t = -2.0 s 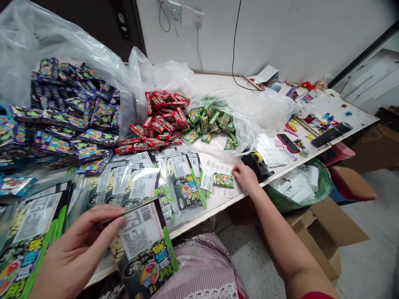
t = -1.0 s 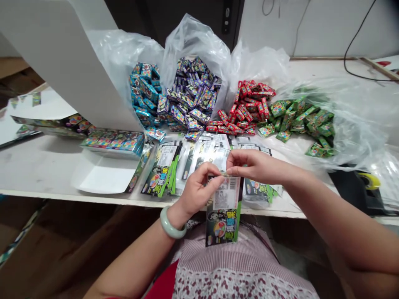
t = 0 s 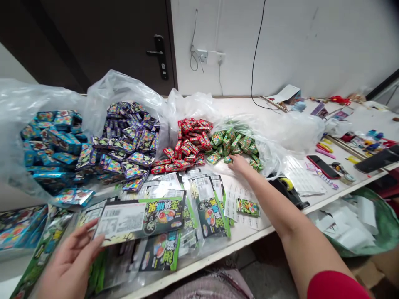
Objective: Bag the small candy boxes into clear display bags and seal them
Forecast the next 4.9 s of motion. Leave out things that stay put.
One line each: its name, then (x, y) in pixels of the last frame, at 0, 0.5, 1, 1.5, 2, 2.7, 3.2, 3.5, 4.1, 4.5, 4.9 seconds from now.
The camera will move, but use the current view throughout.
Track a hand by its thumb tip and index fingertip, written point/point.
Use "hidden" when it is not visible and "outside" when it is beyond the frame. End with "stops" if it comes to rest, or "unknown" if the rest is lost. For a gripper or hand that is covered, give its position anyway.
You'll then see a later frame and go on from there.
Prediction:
clear display bag with black-green card: (141, 218) (157, 230) (160, 230) (142, 241) (167, 236) (158, 239) (151, 237) (147, 236) (129, 228) (131, 223) (130, 235)
green candy box: (229, 160) (231, 164) (231, 168) (182, 211) (209, 194) (195, 226) (180, 221) hidden hidden hidden hidden
red candy box: hidden hidden hidden hidden hidden hidden hidden hidden (201, 143) (203, 160) (200, 174)
left hand: (100, 228)/(99, 217) (126, 239)/(127, 226) (150, 229)/(151, 219) (179, 221)/(175, 213) (171, 249)/(170, 205) (159, 259)/(159, 216) (154, 260)/(152, 215) (149, 255)/(142, 215) (134, 243)/(121, 207) (139, 238)/(127, 200) (136, 253)/(126, 213)
right hand: (227, 163)/(228, 158) (226, 167)/(228, 162) (235, 163)/(233, 163) (193, 197)/(191, 184) (208, 210)/(206, 186) (207, 234)/(183, 218) (190, 234)/(166, 214) (175, 244)/(157, 204) (199, 145)/(201, 139) (210, 154)/(210, 156) (203, 167)/(207, 167)

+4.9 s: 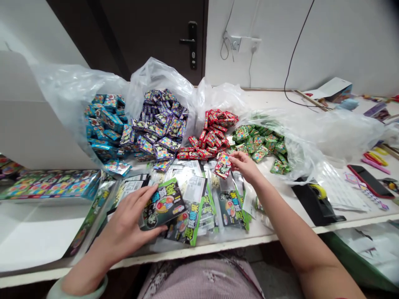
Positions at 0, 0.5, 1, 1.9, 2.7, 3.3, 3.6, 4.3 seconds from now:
clear display bag with black-green card: (161, 206) (174, 212) (168, 204) (163, 209) (165, 211) (164, 217) (165, 217) (153, 215)
red candy box: (223, 164) (205, 202) (194, 188) (197, 185) (195, 193) (195, 206) (195, 205) hidden
left hand: (163, 222)/(158, 187) (176, 230)/(172, 191) (173, 223)/(164, 186) (169, 232)/(164, 189) (169, 236)/(164, 192) (169, 241)/(164, 195) (169, 239)/(166, 195) (162, 235)/(153, 194)
right hand: (228, 158)/(230, 158) (200, 188)/(204, 185) (199, 178)/(199, 181) (198, 201)/(187, 175) (195, 210)/(187, 181) (199, 231)/(184, 196) (197, 230)/(184, 192) (179, 216)/(170, 197)

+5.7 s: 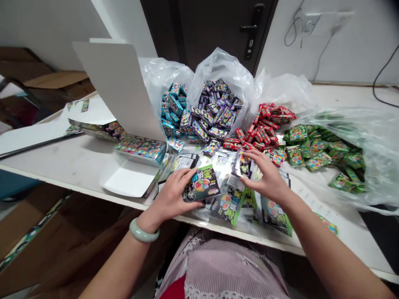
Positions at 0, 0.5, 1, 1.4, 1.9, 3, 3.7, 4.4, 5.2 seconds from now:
clear display bag with black-green card: (199, 184) (207, 192) (204, 188) (209, 188) (185, 181) (189, 186) (196, 187) (196, 188) (210, 194)
purple candy box: (243, 165) (237, 188) (231, 176) (231, 185) hidden hidden hidden hidden hidden
blue candy box: hidden hidden hidden hidden hidden (233, 164) (246, 164) (235, 181) (240, 195)
left hand: (201, 202)/(199, 168) (205, 210)/(207, 173) (205, 207)/(204, 171) (208, 209)/(208, 172) (191, 201)/(180, 166) (191, 201)/(185, 169) (199, 202)/(194, 171) (198, 204)/(195, 172) (206, 213)/(209, 177)
right hand: (240, 176)/(238, 155) (243, 197)/(226, 178) (237, 188)/(227, 166) (232, 204)/(223, 174) (211, 154)/(208, 153) (240, 155)/(239, 153) (253, 170)/(257, 168) (238, 191)/(229, 169) (246, 205)/(228, 183)

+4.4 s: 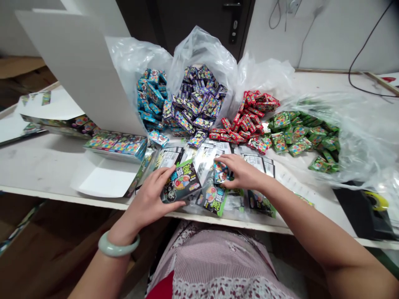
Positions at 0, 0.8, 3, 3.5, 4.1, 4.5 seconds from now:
clear display bag with black-green card: (180, 183) (194, 188) hidden hidden (231, 225) (233, 224)
blue candy box: (221, 172) (225, 186) hidden hidden hidden hidden
left hand: (183, 199)/(178, 166) (192, 207)/(192, 170) unknown
right hand: (224, 182)/(214, 161) (231, 196)/(212, 176) unknown

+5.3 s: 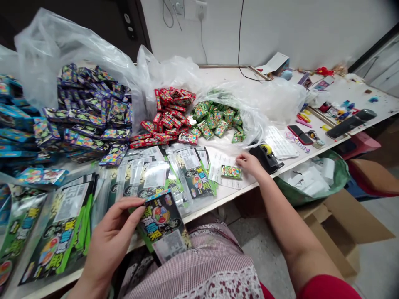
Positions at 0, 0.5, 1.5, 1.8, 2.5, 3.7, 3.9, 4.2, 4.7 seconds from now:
clear display bag with black-green card: (163, 228) (159, 241) (89, 265) outside outside stops
clear display bag with black-green card: (153, 179) (153, 179) (153, 179) (153, 179) (153, 201) (118, 200) (126, 215) (142, 209) (148, 234)
left hand: (140, 210)/(141, 206) (146, 214)/(146, 213) outside outside (153, 218)/(145, 192) (93, 214)/(105, 204) (108, 213)/(127, 203) (130, 230)/(142, 223) (114, 215)/(119, 202)
right hand: (237, 161)/(238, 163) (152, 204)/(157, 206) (142, 211)/(147, 209) (134, 212)/(143, 209) (151, 191)/(149, 170) (136, 196)/(137, 165) (135, 205)/(139, 195) (148, 193)/(155, 191) (155, 238)/(155, 229)

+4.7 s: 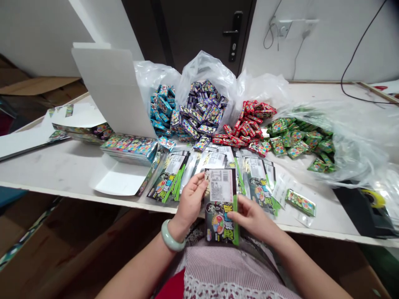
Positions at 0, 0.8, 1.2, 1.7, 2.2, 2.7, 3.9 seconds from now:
clear display bag with black-green card: (221, 206) (221, 223) (219, 219) (219, 221) (234, 211) (236, 212) (220, 214)
left hand: (209, 180)/(209, 173) (209, 192)/(210, 190) (214, 191)/(212, 189) (211, 185)/(213, 192) (210, 190)/(215, 188) (212, 186)/(213, 184) (227, 188)/(221, 186)
right hand: (227, 212)/(226, 206) (239, 191)/(239, 195) (234, 193)/(238, 191) (230, 187)/(234, 191) (234, 189)/(234, 191) (297, 177)/(292, 175) (226, 182)/(228, 185)

